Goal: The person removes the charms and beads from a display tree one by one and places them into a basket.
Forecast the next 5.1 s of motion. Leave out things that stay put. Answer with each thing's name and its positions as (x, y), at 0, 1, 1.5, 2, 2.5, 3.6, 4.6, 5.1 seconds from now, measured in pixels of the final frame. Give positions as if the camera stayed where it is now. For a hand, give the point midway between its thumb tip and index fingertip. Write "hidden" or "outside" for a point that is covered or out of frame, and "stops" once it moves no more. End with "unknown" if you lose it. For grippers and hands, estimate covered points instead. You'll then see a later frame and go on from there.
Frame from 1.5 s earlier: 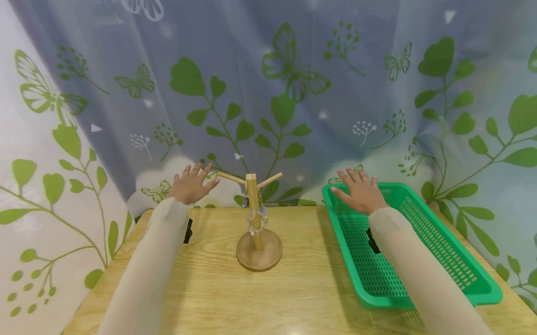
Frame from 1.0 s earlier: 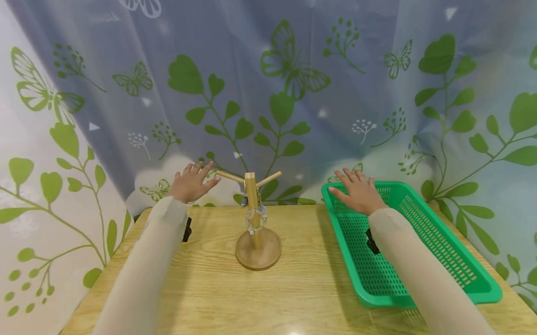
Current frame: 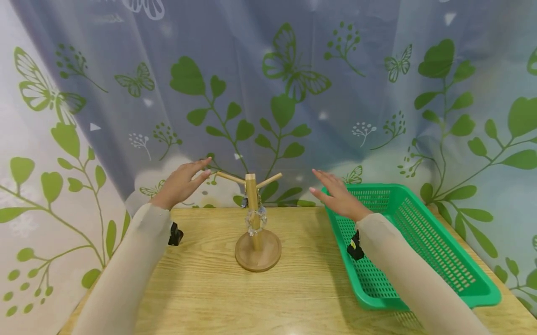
left hand: (214, 165) (219, 160) (224, 164) (232, 169) (236, 171) (240, 176) stops
right hand: (309, 179) (286, 184) (275, 193) (265, 204) (266, 206) (264, 210) (265, 210) (267, 206)

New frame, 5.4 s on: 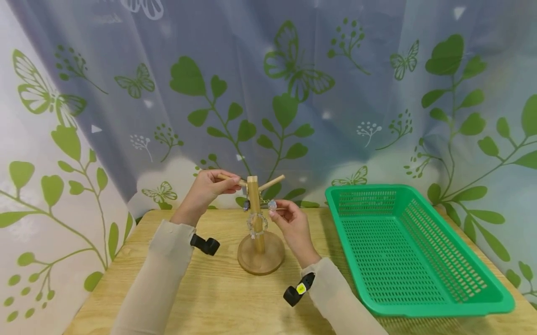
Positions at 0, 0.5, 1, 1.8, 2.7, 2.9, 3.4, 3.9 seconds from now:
pale charm keychain: (270, 204) (274, 199) (277, 195) (279, 189) (292, 182) (295, 179) (300, 176) (309, 180)
right hand: (271, 205) (274, 201) (278, 198) (280, 191) (293, 184) (297, 182) (301, 178) (307, 178)

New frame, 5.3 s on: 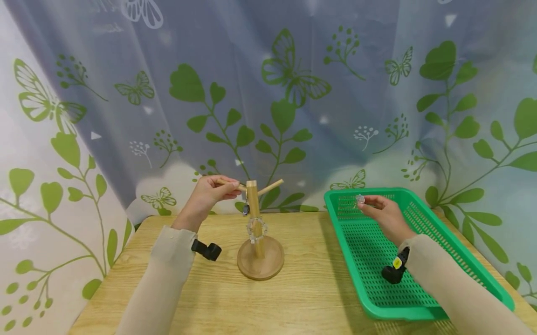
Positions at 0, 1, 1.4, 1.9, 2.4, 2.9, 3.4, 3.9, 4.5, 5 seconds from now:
pale charm keychain: (360, 202) (366, 231) (359, 249) stops
right hand: (354, 199) (360, 229) (359, 231) (349, 218) (326, 212) (301, 213) (277, 217) (268, 221) (264, 224) (262, 226)

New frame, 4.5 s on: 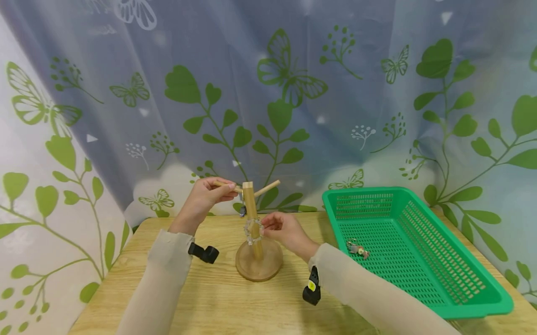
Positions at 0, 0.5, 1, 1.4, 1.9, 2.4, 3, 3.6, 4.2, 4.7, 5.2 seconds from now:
clear bead bracelet: (253, 231) (254, 233) (255, 233) (255, 231) (255, 230) (253, 230) (254, 234) (267, 229) (304, 221) (336, 214) (354, 210)
right hand: (261, 225) (260, 227) (261, 224) (261, 220) (260, 219) (258, 219) (259, 222) (274, 218) (308, 211) (338, 205) (355, 201)

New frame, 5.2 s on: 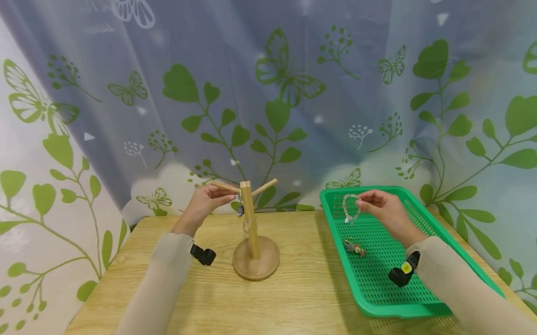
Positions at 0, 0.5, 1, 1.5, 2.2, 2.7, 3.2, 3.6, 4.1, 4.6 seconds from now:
clear bead bracelet: (351, 208) (359, 215) (365, 222) (369, 233) (369, 248) (371, 269) stops
left hand: (239, 193) (244, 195) (246, 193) (247, 194) (249, 194) (247, 194) (241, 195) (237, 197) (234, 200) (232, 207)
right hand: (352, 200) (360, 206) (365, 211) (369, 221) (365, 236) (365, 233) (365, 225) (360, 216) (349, 217) (344, 218)

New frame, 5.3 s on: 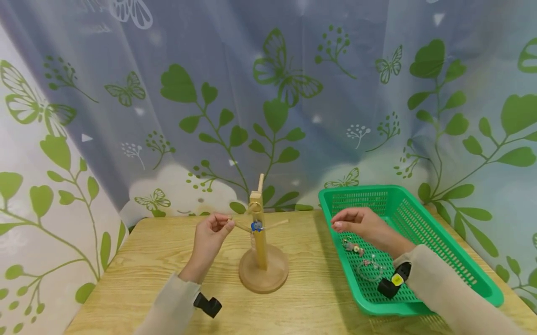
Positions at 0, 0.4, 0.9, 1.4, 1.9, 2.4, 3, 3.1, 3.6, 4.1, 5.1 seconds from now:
wooden display tree: (260, 245) (266, 248) (276, 249) stops
blue charm keychain: (257, 225) (265, 229) (278, 229) (278, 229) (279, 228) (277, 229) (275, 229) (274, 230) (275, 229) (280, 224) (289, 220)
left hand: (235, 218) (239, 228) (249, 234) unknown
right hand: (330, 222) (324, 225) (311, 223) (295, 221) (285, 227) (280, 228) (279, 230) (278, 230) (278, 228) (284, 225) (295, 220)

